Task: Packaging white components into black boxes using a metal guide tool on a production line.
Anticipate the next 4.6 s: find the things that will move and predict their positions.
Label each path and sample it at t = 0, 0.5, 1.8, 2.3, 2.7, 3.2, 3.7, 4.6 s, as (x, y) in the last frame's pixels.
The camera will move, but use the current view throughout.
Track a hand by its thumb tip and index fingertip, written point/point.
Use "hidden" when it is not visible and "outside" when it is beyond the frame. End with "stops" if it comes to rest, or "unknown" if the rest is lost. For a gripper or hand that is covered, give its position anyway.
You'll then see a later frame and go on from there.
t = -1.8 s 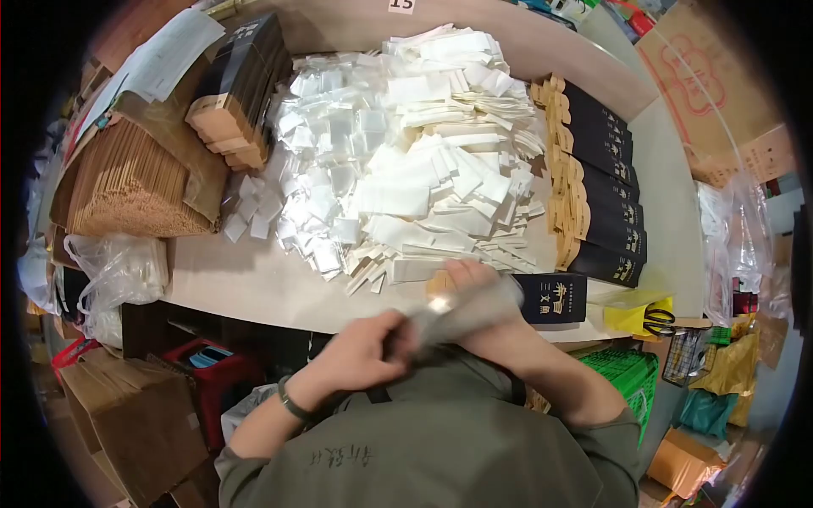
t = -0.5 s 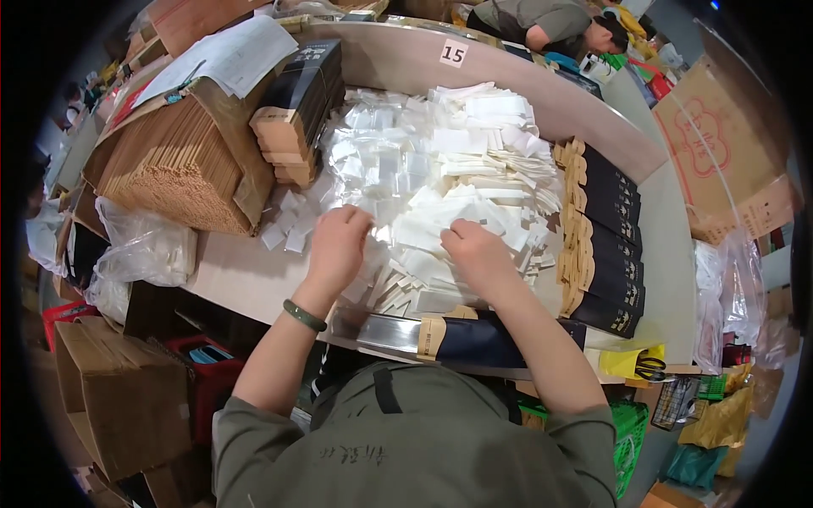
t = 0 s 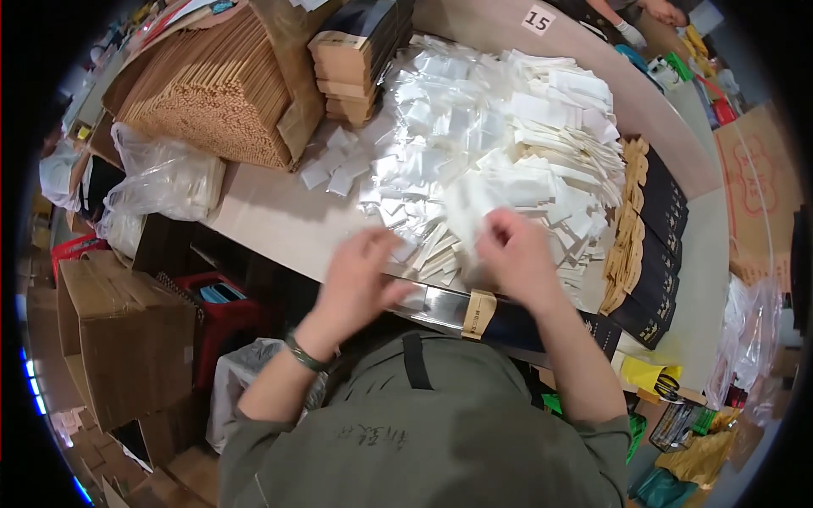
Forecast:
metal guide tool: (432, 305) (432, 305) (432, 305) (456, 282) (437, 259) (430, 303) (411, 292) (411, 292)
black paper sleeve box: (514, 325) (543, 328) (560, 332) (521, 320) hidden hidden hidden hidden
black paper sleeve box: hidden hidden hidden hidden (570, 324) (564, 330) (534, 323) (542, 323)
white folded napkin: (470, 216) (401, 280) hidden hidden hidden hidden hidden hidden
left hand: (412, 286)/(398, 244) (228, 56)/(236, 38) (461, 311)/(460, 285) (432, 335)/(426, 308) (412, 296)/(406, 268) (425, 311)/(437, 268) (387, 247)/(385, 233) (220, 47)/(225, 40)
right hand: (483, 236)/(487, 239) (416, 298)/(411, 282) (458, 328)/(463, 297) (552, 323)/(565, 303) (499, 307)/(515, 318) (491, 298)/(496, 296) (586, 283)/(589, 282) (430, 300)/(435, 299)

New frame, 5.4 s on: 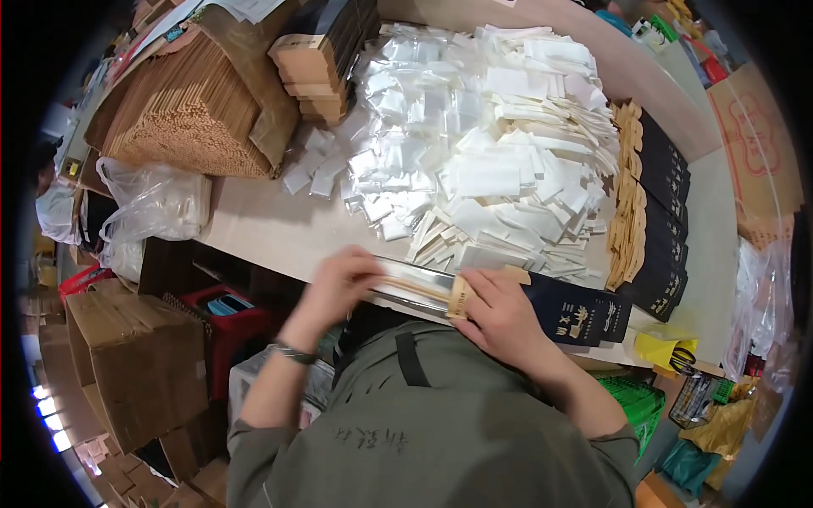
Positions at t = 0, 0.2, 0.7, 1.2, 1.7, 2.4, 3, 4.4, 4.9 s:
metal guide tool: (409, 290) (409, 290) (442, 293) (472, 272) (433, 298) (428, 292) (428, 292) (428, 292) (458, 287)
black paper sleeve box: (546, 311) (546, 318) (583, 290) hidden hidden hidden hidden hidden hidden
black paper sleeve box: hidden hidden hidden (579, 312) (548, 306) (529, 313) (529, 313) (552, 313) (556, 314)
pair of wooden chopsticks: (414, 288) (424, 272) hidden hidden hidden hidden hidden hidden hidden
white folded napkin: hidden hidden hidden hidden hidden hidden (498, 164) (430, 298) hidden
left hand: (376, 281)/(376, 274) (398, 270)/(396, 258) (408, 297)/(413, 274) (431, 322)/(431, 293) (418, 318)/(435, 270) (319, 222)/(319, 204) (399, 282)/(392, 240) (403, 287)/(404, 279) (436, 301)/(426, 258)
right hand: (461, 325)/(472, 305) (460, 319)/(468, 297) (495, 302)/(503, 299) (486, 308)/(509, 294) (442, 302)/(450, 301) (579, 255)/(577, 248) (493, 199)/(498, 199) (458, 325)/(469, 304) (469, 316)/(464, 289)

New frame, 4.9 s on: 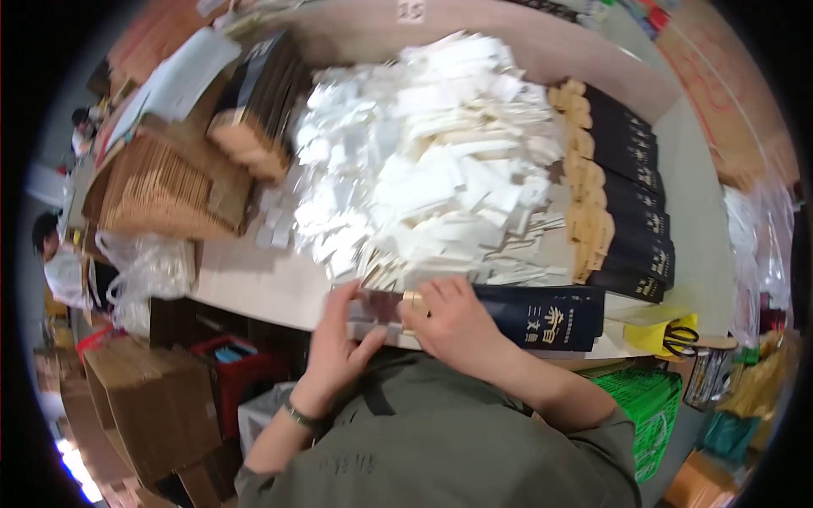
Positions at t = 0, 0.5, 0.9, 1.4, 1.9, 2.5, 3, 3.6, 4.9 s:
metal guide tool: (377, 309) (445, 322) (400, 280) (414, 285) (374, 310) (327, 299) stops
black paper sleeve box: (523, 319) (491, 310) hidden hidden hidden hidden hidden hidden hidden
black paper sleeve box: hidden hidden (537, 310) (520, 322) (526, 311) (494, 313) (494, 313) (508, 308) (504, 326)
white folded napkin: hidden hidden hidden hidden hidden hidden (435, 173) (362, 307) (365, 291)
left hand: (384, 325)/(365, 286) (407, 364)/(410, 331) (371, 320)/(363, 294) (374, 321)/(378, 273) (364, 312)/(354, 263) (273, 255)/(266, 240) (376, 311)/(380, 288) (161, 157)/(159, 151) (357, 298)/(334, 273)
right hand: (424, 334)/(411, 309) (497, 329)/(499, 289) (437, 316)/(456, 315) (417, 321)/(427, 325) (434, 299)/(442, 296) (542, 263)/(547, 258) (449, 193)/(450, 190) (383, 313)/(389, 307) (404, 335)/(388, 294)

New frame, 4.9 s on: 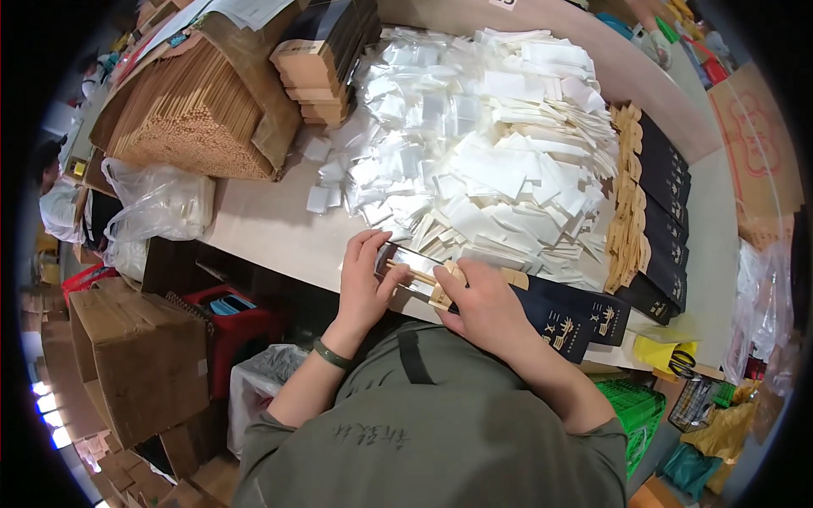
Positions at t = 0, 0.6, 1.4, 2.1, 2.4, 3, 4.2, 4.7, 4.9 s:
metal guide tool: (406, 268) (406, 268) (406, 268) (406, 268) (427, 272) (534, 370) (427, 291) (412, 285) (442, 294)
bundle of black sleeve boxes: (645, 297) (645, 297) (645, 297) (645, 297) (645, 297) (645, 297) (647, 298) (744, 222) (652, 252)
thin white toothpick packet: hidden (377, 306) (396, 265) hidden hidden hidden hidden hidden hidden
left hand: (404, 268)/(385, 239) (358, 284)/(352, 271) (366, 264)/(370, 259) (434, 278)/(438, 263) (417, 282)/(421, 233) (467, 365)/(492, 334) (401, 293)/(413, 260) (386, 266)/(399, 238) (434, 277)/(452, 250)
right hand: (446, 314)/(440, 270) (448, 315)/(447, 260) (451, 314)/(450, 264) (444, 310)/(449, 270) (452, 309)/(445, 282) (495, 325)/(503, 298) (633, 295)/(640, 277) (738, 229)/(765, 222) (618, 249)/(640, 230)

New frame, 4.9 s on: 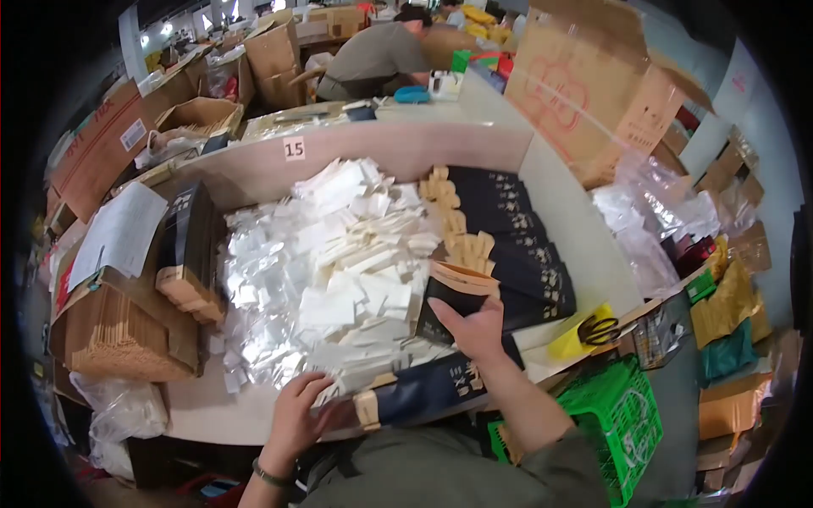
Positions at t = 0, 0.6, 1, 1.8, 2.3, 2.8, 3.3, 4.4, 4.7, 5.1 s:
metal guide tool: (335, 415) (306, 419) hidden hidden hidden hidden (330, 417) (295, 415) stops
black paper sleeve box: (426, 389) (426, 389) (470, 396) (428, 373) (444, 377) (424, 383) stops
bundle of black sleeve boxes: (455, 296) (451, 366) (660, 365) (571, 408) (559, 438) (534, 437) hidden hidden hidden hidden
white folded napkin: hidden hidden hidden hidden hidden hidden hidden (351, 301) (359, 302) (326, 401)
left hand: (331, 405)/(328, 381) (390, 406)/(395, 380) (391, 400)/(400, 375) (395, 410)/(400, 349) (410, 407)/(435, 357) (365, 399)/(375, 362) (327, 417)/(315, 391) (330, 421)/(330, 403) (212, 387)/(200, 367) (117, 317)/(111, 312)
right hand: (436, 309)/(447, 281) (435, 369)/(440, 349) (626, 407)/(638, 378) (541, 409)/(560, 389) (541, 435)/(551, 425) (538, 453)/(541, 444) (424, 341)/(428, 334) (357, 317)/(358, 309) (370, 313)/(369, 306) (338, 403)/(338, 399)

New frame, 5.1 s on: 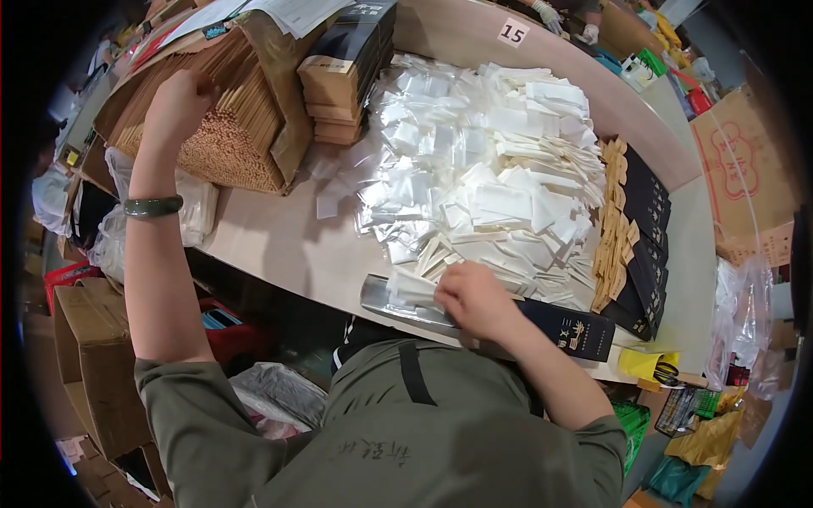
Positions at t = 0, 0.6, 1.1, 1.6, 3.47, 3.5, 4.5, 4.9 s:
black paper sleeve box: hidden hidden hidden hidden (525, 330) (525, 330) (545, 334) (541, 335)
pair of wooden chopsticks: hidden (162, 120) (405, 304) hidden hidden hidden hidden hidden
white folded napkin: (414, 288) (404, 302) (406, 295) hidden hidden hidden hidden hidden
left hand: (210, 94)/(205, 87) (150, 169)/(153, 159) (345, 299)/(360, 289) (451, 319)/(449, 288) (313, 225)/(302, 213) (310, 229)/(302, 219) (211, 91)/(207, 86) (178, 103)/(184, 75)
right hand: (441, 299)/(441, 295) (433, 316)/(436, 299) (466, 342)/(473, 322) (458, 333)/(462, 307) (573, 278)/(575, 280) (573, 279)/(574, 281) (442, 310)/(447, 308) (444, 310)/(448, 292)

